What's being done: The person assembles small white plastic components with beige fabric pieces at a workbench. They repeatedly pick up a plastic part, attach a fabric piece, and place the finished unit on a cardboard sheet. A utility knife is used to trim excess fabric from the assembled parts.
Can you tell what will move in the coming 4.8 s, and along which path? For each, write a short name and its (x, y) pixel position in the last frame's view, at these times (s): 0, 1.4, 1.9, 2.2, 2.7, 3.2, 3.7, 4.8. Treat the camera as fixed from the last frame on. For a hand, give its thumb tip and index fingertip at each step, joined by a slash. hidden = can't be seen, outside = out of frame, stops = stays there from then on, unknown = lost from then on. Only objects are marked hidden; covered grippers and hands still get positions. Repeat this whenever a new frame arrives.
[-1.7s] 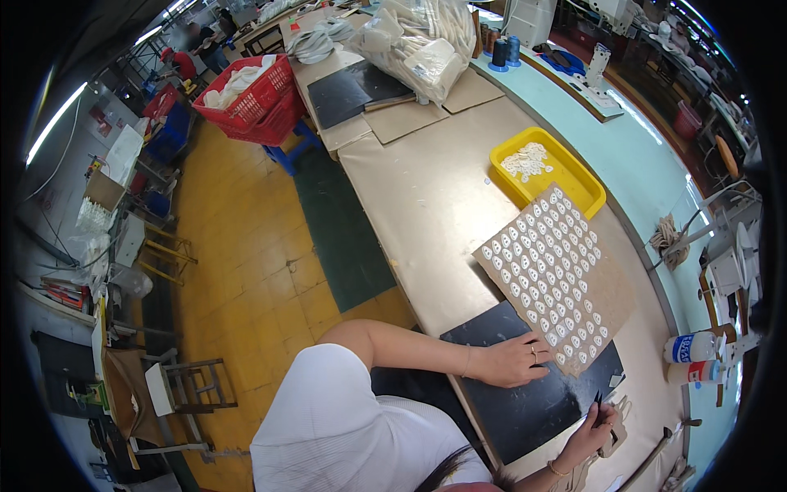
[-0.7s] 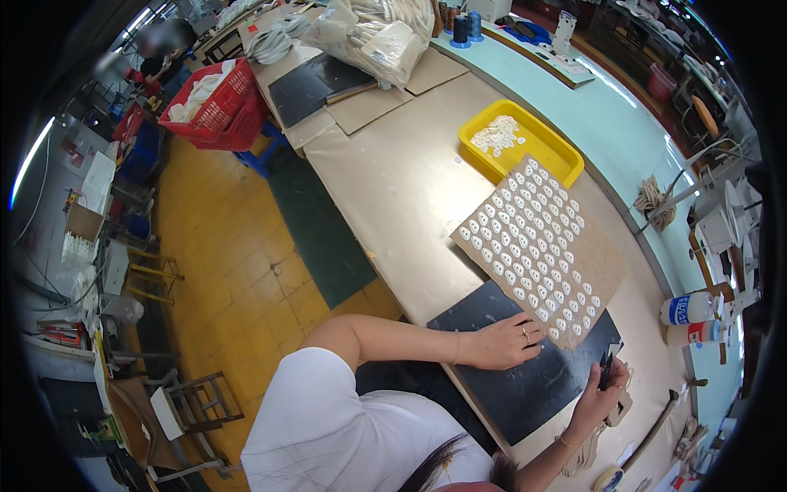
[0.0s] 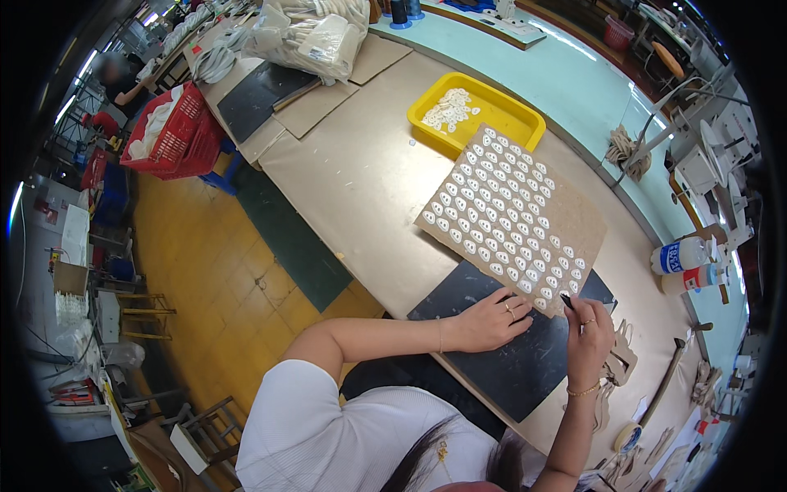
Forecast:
blue and green thread snips: (571, 306) (560, 307) (556, 307) (552, 296) (547, 304) (544, 371) (539, 394) (578, 358)
white two-hole plastic piece: (541, 304) (540, 299) (531, 292) (529, 292) (529, 323) (527, 353) (528, 371) (524, 368)
left hand: (511, 333)/(527, 318) (509, 330)/(523, 318) (505, 327)/(523, 318) (506, 328)/(524, 317) (506, 327)/(523, 316) (502, 318)/(518, 308) (498, 376)/(521, 370) (500, 379)/(524, 372)
right hand: (569, 311)/(574, 298) (546, 311)/(550, 301) (545, 312)/(551, 302) (539, 304)/(544, 292) (540, 310)/(545, 303) (527, 369)/(529, 367) (520, 387)/(530, 385) (563, 348)/(577, 340)

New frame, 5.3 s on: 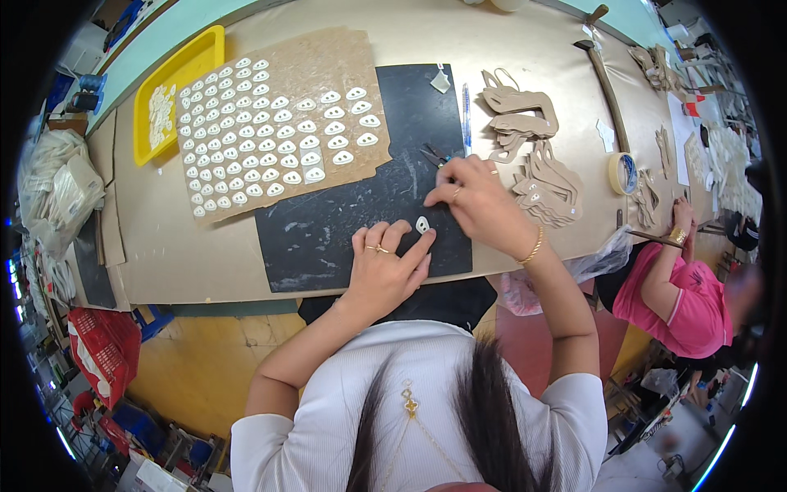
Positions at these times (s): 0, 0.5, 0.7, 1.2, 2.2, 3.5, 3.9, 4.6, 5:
beige fabric cutout: hidden hidden hidden (513, 127) (480, 180) (444, 244) (441, 239) stops
left hand: (421, 259)/(429, 237) (412, 257)/(413, 237) (406, 256)/(409, 234) (390, 249)/(393, 224) (383, 257)/(390, 238) (387, 264)/(404, 239) (389, 261)/(404, 234) (392, 259)/(403, 234) (397, 267)/(406, 235)
right hand: (450, 206)/(436, 204) (445, 216)/(437, 221) (467, 193)/(459, 196) (520, 127)/(523, 117) (486, 177)/(486, 175) (427, 234)/(434, 240) (424, 231)/(435, 234) stops

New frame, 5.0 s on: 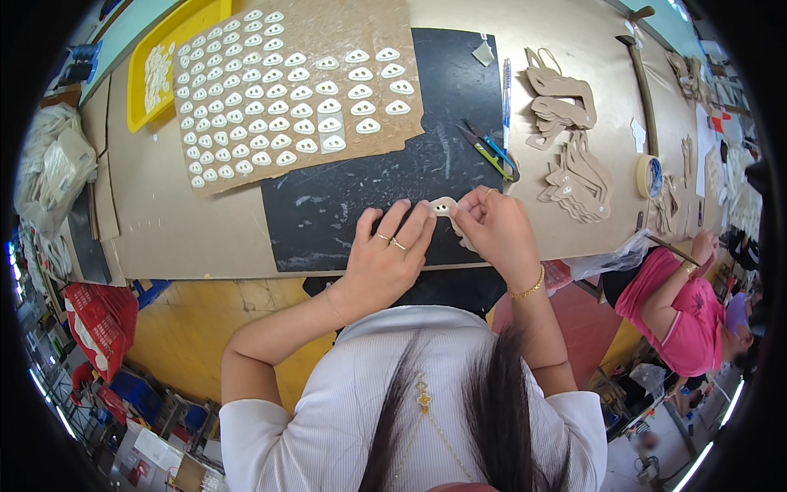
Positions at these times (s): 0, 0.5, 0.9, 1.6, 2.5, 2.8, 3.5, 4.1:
blue and green thread snips: (491, 151) (491, 151) (491, 151) (491, 151) (491, 151) (491, 151) (486, 140) (391, 124)
white two-hole plastic piece: (441, 208) (442, 207) (439, 205) hidden (502, 209) hidden hidden hidden
beige fabric cutout: (464, 221) (458, 215) (454, 207) (452, 201) (536, 212) (586, 185) (582, 175) (582, 175)
left hand: (416, 249)/(429, 216) (426, 245)/(437, 213) (421, 246)/(436, 213) (428, 250)/(438, 228) (444, 243)/(463, 211) (441, 238)/(456, 205) (420, 210)/(407, 164) (432, 204)/(419, 163)
right hand: (453, 209)/(461, 216) (466, 225)/(461, 203) (463, 231)/(453, 207) (461, 232)/(446, 204) (558, 215)/(557, 209) (596, 184)/(596, 173) (491, 145)/(502, 127) (410, 128)/(404, 116)

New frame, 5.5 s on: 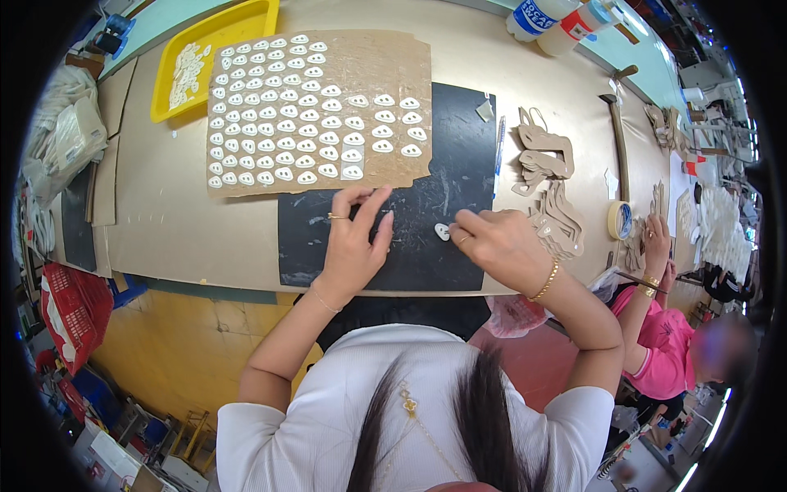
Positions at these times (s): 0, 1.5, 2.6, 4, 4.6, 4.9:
blue and green thread snips: (459, 230) (425, 147) (440, 145) (465, 209) (441, 214) (440, 213)
white two-hole plastic piece: (411, 151) (410, 149) (421, 145) (448, 210) (431, 210) (430, 209)
left hand: (391, 224)/(392, 194) (402, 229)/(404, 199) (396, 233)/(408, 200) (397, 230)/(433, 215) (409, 243)/(428, 221) (409, 238)/(427, 218)
right hand: (464, 241)/(467, 236) (428, 153)/(427, 147) (443, 153)/(442, 142) (464, 219)/(468, 210) (438, 221)/(448, 222) (439, 222)/(449, 221)

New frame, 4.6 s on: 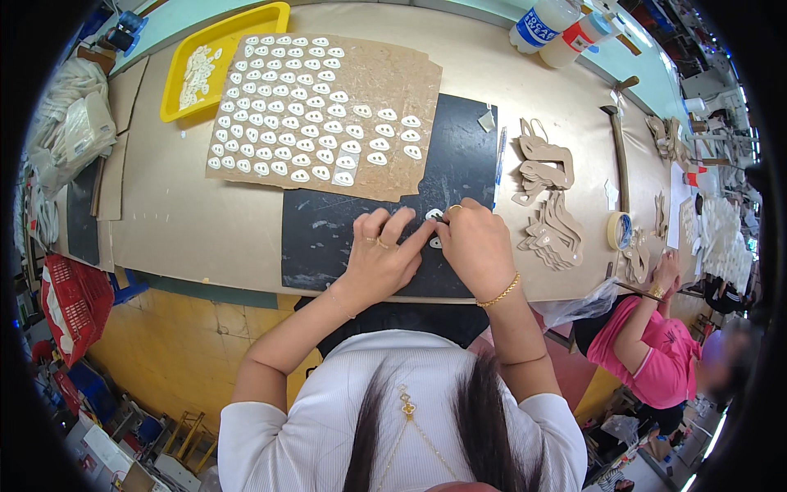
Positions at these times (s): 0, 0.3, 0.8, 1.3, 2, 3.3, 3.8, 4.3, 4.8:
blue and green thread snips: (444, 219) (443, 219) (430, 150) (430, 147) (459, 142) (431, 128) (477, 136) (471, 206) (478, 184)
white two-hole plastic piece: (413, 153) (413, 153) (413, 153) (411, 143) (431, 133) hidden (448, 133) (439, 183) (439, 183)
left hand: (412, 248)/(431, 226) (412, 243)/(431, 224) (399, 231)/(405, 202) (387, 235)/(402, 205) (387, 230)/(399, 206) (380, 220)/(375, 187) (393, 222)/(407, 187) (390, 220)/(387, 191) (426, 210)/(424, 187)
right hand: (441, 227)/(450, 228) (442, 228)/(451, 227) (441, 155)/(446, 152) (432, 154)/(431, 147) (456, 144)/(448, 135) (418, 137)/(424, 124) (449, 144)/(456, 136) (461, 208)/(467, 191) (467, 186)/(466, 177)

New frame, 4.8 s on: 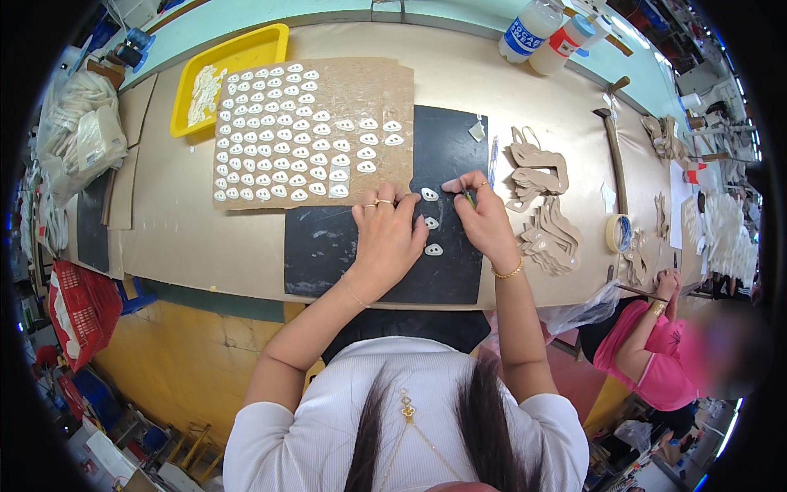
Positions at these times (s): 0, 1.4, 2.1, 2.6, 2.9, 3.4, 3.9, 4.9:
blue and green thread snips: (469, 194) (449, 204) (467, 180) (456, 171) stops
beige fabric cutout: hidden hidden hidden (527, 183) (528, 183) (455, 265) stops
left hand: (419, 221)/(416, 199) (411, 214)/(406, 188) (408, 224)/(418, 199) (386, 251)/(381, 216) (389, 261)/(397, 235) (397, 279)/(409, 261) (398, 285)/(421, 258) (411, 282)/(421, 260)
right hand: (458, 197)/(457, 189) (447, 209)/(440, 195) (457, 189)/(465, 164) (533, 180)/(538, 173) (534, 182)/(541, 181) (444, 256)/(451, 259) (439, 253)/(449, 259) (443, 259)/(451, 262)

